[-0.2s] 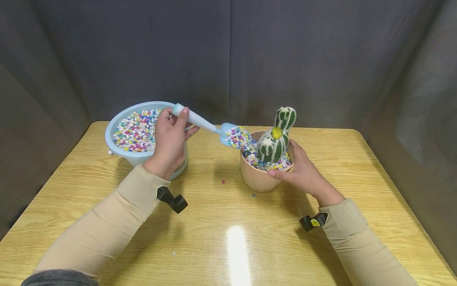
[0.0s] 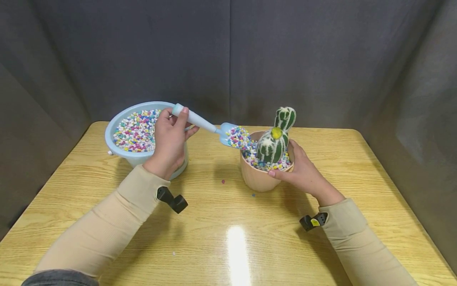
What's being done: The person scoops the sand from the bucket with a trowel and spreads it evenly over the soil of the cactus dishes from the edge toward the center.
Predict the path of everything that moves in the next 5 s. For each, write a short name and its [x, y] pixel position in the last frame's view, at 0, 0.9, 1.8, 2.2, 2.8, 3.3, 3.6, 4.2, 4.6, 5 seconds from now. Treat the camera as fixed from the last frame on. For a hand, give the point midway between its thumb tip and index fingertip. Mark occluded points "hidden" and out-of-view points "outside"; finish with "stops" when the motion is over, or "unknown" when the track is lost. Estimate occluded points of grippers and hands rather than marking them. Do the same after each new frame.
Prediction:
left hand: [189, 111] [191, 112] [195, 110] [196, 111] [196, 111] [197, 111] stops

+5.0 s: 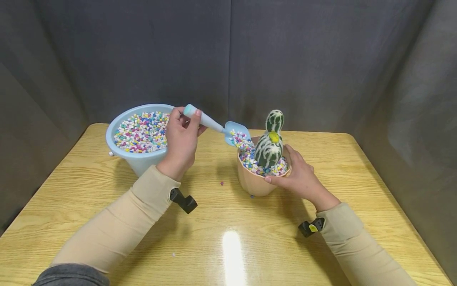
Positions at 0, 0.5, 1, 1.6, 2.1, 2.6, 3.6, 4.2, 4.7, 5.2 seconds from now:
left hand: [201, 113] [204, 112] [206, 113] [200, 115] [201, 116] [199, 116] [201, 114] [205, 116] [207, 117] [211, 119]

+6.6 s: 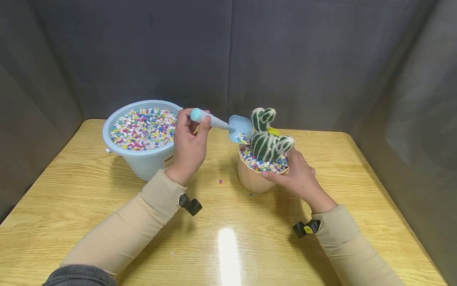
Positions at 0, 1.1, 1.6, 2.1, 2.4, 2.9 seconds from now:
light blue plastic trowel: [224, 126] [230, 124] [211, 121] [181, 116] [151, 114] [126, 118]
left hand: [209, 117] [220, 123] [195, 116] [147, 111] [116, 110] [91, 113]

